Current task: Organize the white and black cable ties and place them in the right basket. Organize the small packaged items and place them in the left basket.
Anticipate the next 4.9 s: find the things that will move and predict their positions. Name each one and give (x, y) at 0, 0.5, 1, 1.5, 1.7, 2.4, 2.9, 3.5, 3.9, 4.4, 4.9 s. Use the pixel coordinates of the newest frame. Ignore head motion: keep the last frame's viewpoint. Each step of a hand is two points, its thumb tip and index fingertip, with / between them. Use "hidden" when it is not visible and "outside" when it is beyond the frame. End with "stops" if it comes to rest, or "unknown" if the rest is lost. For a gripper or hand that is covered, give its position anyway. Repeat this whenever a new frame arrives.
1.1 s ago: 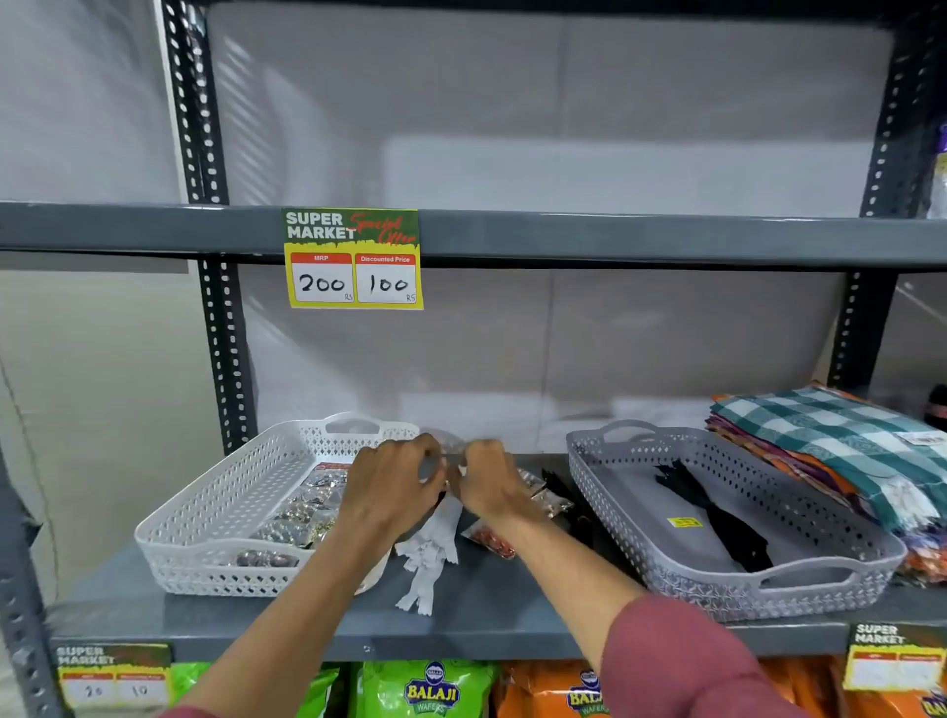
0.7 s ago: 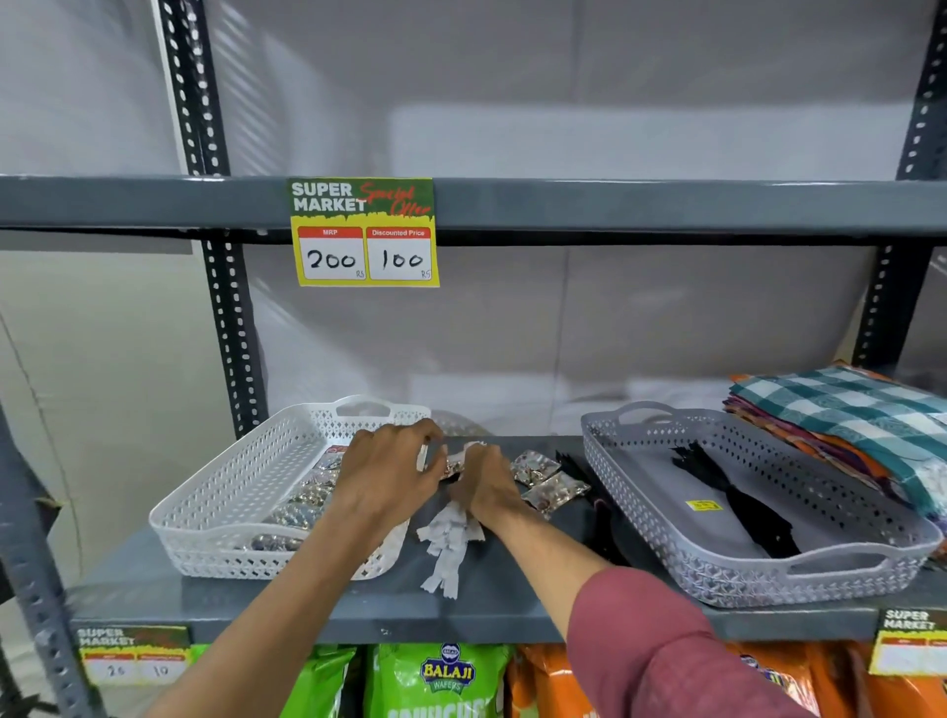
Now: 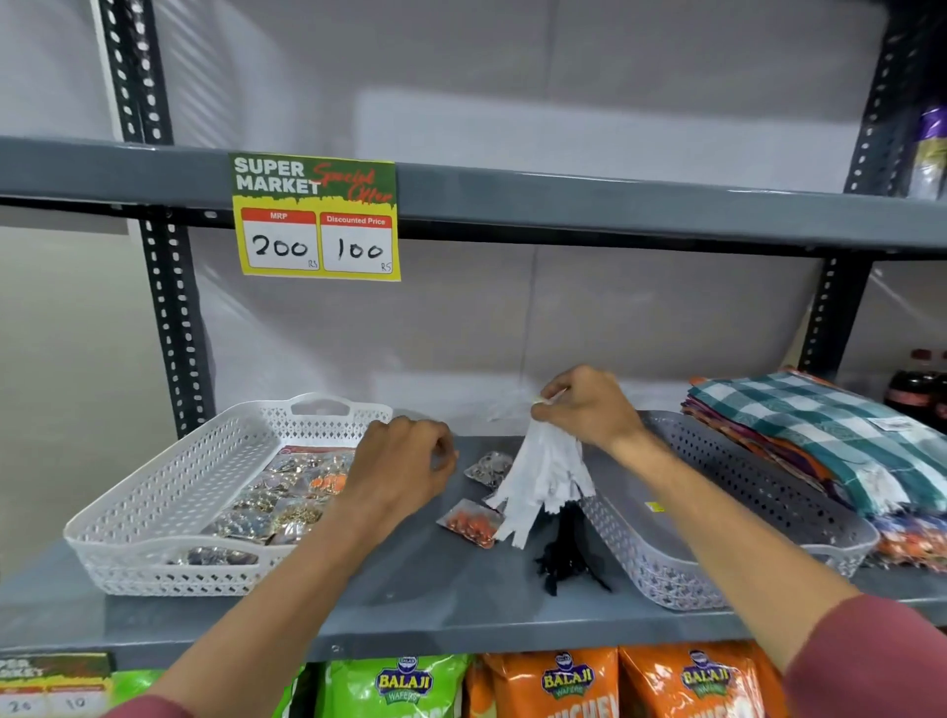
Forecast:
bundle of white cable ties: (543, 471) (561, 534) (568, 515) (547, 537) (547, 537) (547, 537) (573, 510) (540, 504) stops
bundle of black cable ties: (565, 551) (565, 551) (565, 551) (565, 551) (565, 551) (565, 551) (538, 520) (492, 450) stops
small packet of metal pieces: (402, 473) (402, 473) (402, 473) (402, 473) (402, 473) (402, 473) (402, 473) (402, 473) (402, 473) (412, 438) (277, 433)
small packet of metal pieces: (490, 469) (506, 466) (505, 459) (485, 466) (467, 472) (445, 474) (445, 474) (445, 474) (429, 475) (453, 441) (344, 423)
small packet of metal pieces: (523, 496) (523, 496) (532, 495) (475, 502) (457, 501) (416, 505) stops
left hand: (452, 450)/(452, 446) (489, 486)/(493, 484) (507, 490)/(509, 480) (445, 491)/(455, 471) (432, 492)/(430, 472) (434, 465)/(427, 438) (462, 496)/(462, 466) (404, 433)/(419, 426) (393, 456)/(404, 443) (419, 419)/(413, 417) (267, 415)/(285, 418)
right hand: (533, 413)/(544, 404) (558, 477)/(555, 474) (544, 441)/(532, 446) (503, 466)/(502, 461) (486, 470)/(482, 467) (481, 459)/(475, 443) (518, 514)/(510, 481) (475, 449)/(467, 445) (446, 476)/(444, 467) (462, 427)/(462, 422) (369, 412)/(360, 409)

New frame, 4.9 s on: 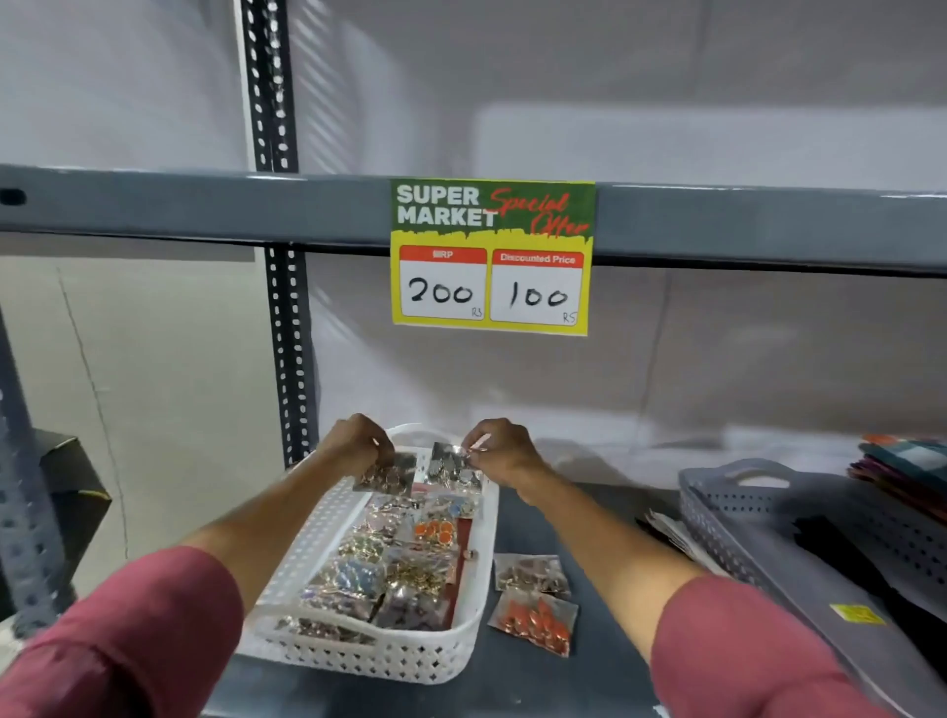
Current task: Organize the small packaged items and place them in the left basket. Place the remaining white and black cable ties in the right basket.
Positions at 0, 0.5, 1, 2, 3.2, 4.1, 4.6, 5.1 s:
bundle of white cable ties: (687, 545) (687, 545) (687, 545) (687, 545) (775, 659) (667, 653) (674, 638) (822, 539)
bundle of black cable ties: (656, 533) (656, 533) (656, 533) hidden (747, 686) (695, 663) (686, 633) (865, 518)
small packet of orange pieces: (534, 620) (534, 620) (535, 622) (385, 475) (368, 525) stops
small packet of metal pieces: (385, 474) (393, 497) stops
small packet of metal pieces: (454, 468) (449, 501) stops
small packet of metal pieces: (531, 574) (531, 574) (502, 534) (449, 460) (425, 535) stops
left hand: (372, 450)/(389, 452) (403, 459)/(409, 461) (538, 602)/(569, 592) (389, 457)/(397, 447) (667, 547)/(670, 575) (616, 544)/(614, 565) (640, 518)/(632, 541) (727, 431)/(707, 445)
right hand: (478, 455)/(468, 451) (480, 460)/(468, 444) (559, 574)/(562, 566) (465, 452)/(462, 436) (718, 530)/(708, 509) (687, 591)/(708, 597) (633, 543)/(644, 547) (809, 448)/(816, 464)

